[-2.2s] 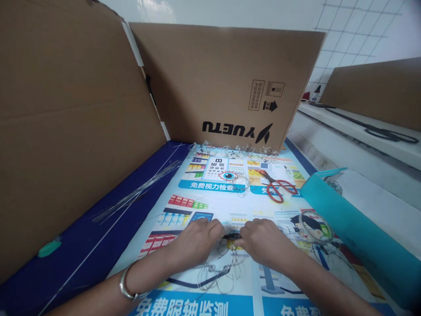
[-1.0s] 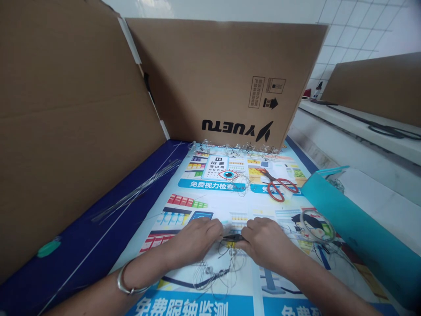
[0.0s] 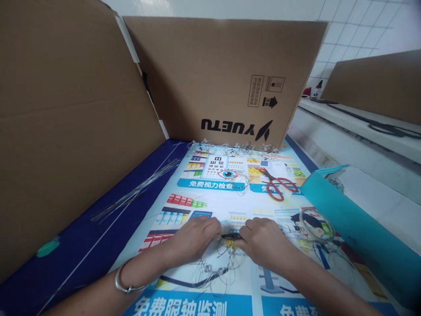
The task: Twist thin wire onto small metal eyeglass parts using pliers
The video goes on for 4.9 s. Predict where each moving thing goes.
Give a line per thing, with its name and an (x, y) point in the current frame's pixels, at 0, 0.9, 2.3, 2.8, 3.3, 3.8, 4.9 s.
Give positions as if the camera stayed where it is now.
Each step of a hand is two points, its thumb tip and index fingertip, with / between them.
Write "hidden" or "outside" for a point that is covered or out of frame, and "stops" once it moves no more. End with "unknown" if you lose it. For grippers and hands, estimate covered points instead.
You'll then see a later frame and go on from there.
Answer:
yellow-handled needle-nose pliers: (236, 236) (237, 237) (236, 237) (237, 236) (245, 221) (236, 240) (245, 222)
looped silver wire assembly: (222, 256) (221, 256) (221, 256) (221, 255) (213, 236) (213, 228) (218, 235)
left hand: (215, 235)/(216, 237) (213, 234)/(217, 238) (213, 235)/(215, 238) (212, 234)/(215, 237) (204, 213)/(205, 216) (200, 207)/(202, 208) (210, 214)/(212, 216)
right hand: (237, 242)/(246, 241) (239, 243)/(248, 242) (237, 244)/(246, 244) (237, 242)/(246, 242) (243, 224)/(249, 228) (236, 243)/(241, 236) (245, 228)/(244, 221)

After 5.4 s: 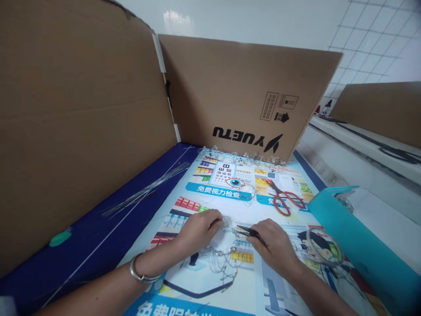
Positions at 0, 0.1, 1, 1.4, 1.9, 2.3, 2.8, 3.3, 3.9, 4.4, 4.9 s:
yellow-handled needle-nose pliers: (251, 233) (251, 232) (248, 236) (247, 241) (244, 244) stops
left hand: (221, 221)/(221, 225) (220, 220)/(220, 225) (198, 228)/(198, 235) (203, 228)/(200, 235) (208, 229)/(204, 233) (209, 231)/(207, 231) (212, 232)/(211, 231) (205, 249)/(212, 237) (208, 255)/(212, 236) (210, 247)/(212, 236) (212, 242)/(214, 234)
right hand: (251, 239)/(252, 232) (251, 239)/(252, 233) (251, 241)/(250, 234) (248, 248)/(246, 238) (244, 249)/(244, 242) stops

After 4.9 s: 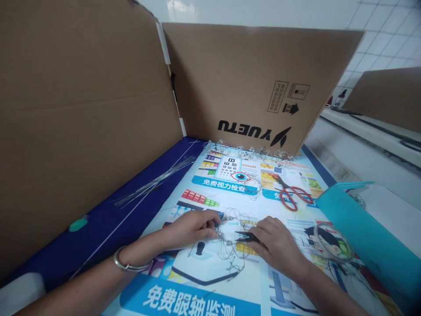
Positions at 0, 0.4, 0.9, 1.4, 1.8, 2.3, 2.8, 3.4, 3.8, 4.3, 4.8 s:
yellow-handled needle-nose pliers: (251, 237) (252, 237) (254, 235) (250, 246) (250, 246) (251, 237) (259, 234) (268, 277) (269, 249) (260, 236) (263, 237)
looped silver wire assembly: (230, 235) (230, 234) (231, 235) (231, 235) (231, 234) (231, 234) (233, 228) (231, 221) (231, 223) (233, 219) (233, 219)
left hand: (218, 233)/(220, 226) (218, 232)/(220, 225) (218, 233)/(220, 225) (217, 230)/(219, 226) (218, 233)/(221, 223) (219, 234)/(223, 223) (219, 227)/(218, 223) (217, 225)/(217, 221) (215, 225)/(218, 225) (245, 275)/(254, 272) (238, 282)/(243, 285)
right hand: (251, 243)/(251, 234) (251, 244)/(251, 234) (252, 241)/(252, 231) (252, 254)/(252, 240) (251, 253)/(252, 244) (248, 243)/(251, 243) (259, 242)/(261, 237) (269, 283)/(277, 281) (269, 260)/(267, 256) (256, 241)/(256, 237) (259, 242)/(258, 239)

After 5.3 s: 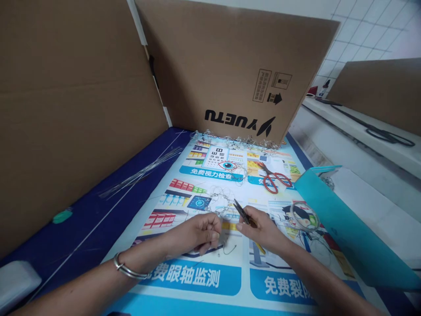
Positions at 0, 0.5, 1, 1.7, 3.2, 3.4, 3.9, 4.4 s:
yellow-handled needle-nose pliers: (244, 215) (235, 243) (233, 245) (233, 215) (229, 237) (243, 209) (239, 216) (233, 214)
small bent silver wire piece: (220, 231) (216, 234) (210, 247) (229, 215) (226, 218) (226, 211) (231, 223) (223, 217)
left hand: (223, 237)/(219, 235) (204, 244)/(208, 247) (194, 263)/(201, 271) (226, 210)/(226, 220) (220, 210)/(218, 219) (213, 207)/(214, 215) (221, 221)/(225, 225) (215, 209)/(216, 217)
right hand: (239, 224)/(244, 225) (238, 251)/(243, 249) (235, 249)/(238, 249) (237, 217)/(233, 214) (233, 233)/(222, 221) (237, 217)/(231, 213) (231, 219)/(234, 227) (229, 219)/(225, 224)

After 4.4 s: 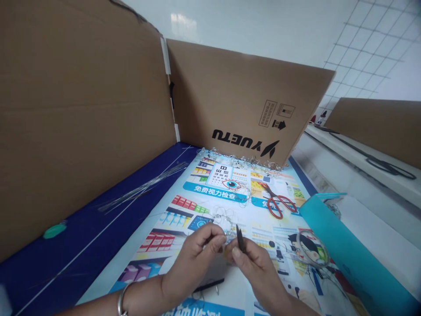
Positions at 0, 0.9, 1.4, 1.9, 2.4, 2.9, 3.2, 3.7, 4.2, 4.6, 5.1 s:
yellow-handled needle-nose pliers: (241, 243) (235, 257) (235, 256) (235, 256) (235, 258) (243, 249) (242, 246) (243, 245) (243, 246) (245, 243) (236, 256)
small bent silver wire piece: (227, 245) (226, 239) (227, 236) (227, 237) (226, 238) (223, 238) (226, 239) stops
left hand: (224, 236)/(224, 246) (216, 247)/(228, 247) (218, 246)/(227, 245) (218, 247)/(228, 245) (218, 247)/(229, 247) (219, 232)/(220, 237) (221, 236)/(221, 241) (222, 236)/(223, 242) (223, 238)/(223, 244) (222, 234)/(220, 243) (221, 239)/(227, 237)
right hand: (237, 250)/(232, 255) (232, 266)/(232, 287) (232, 264)/(232, 284) (232, 264)/(232, 284) (230, 265)/(233, 286) (248, 252)/(250, 252) (249, 248)/(252, 247) (250, 248)/(253, 249) (251, 251)/(252, 253) (248, 247)/(252, 249) (235, 260)/(235, 291)

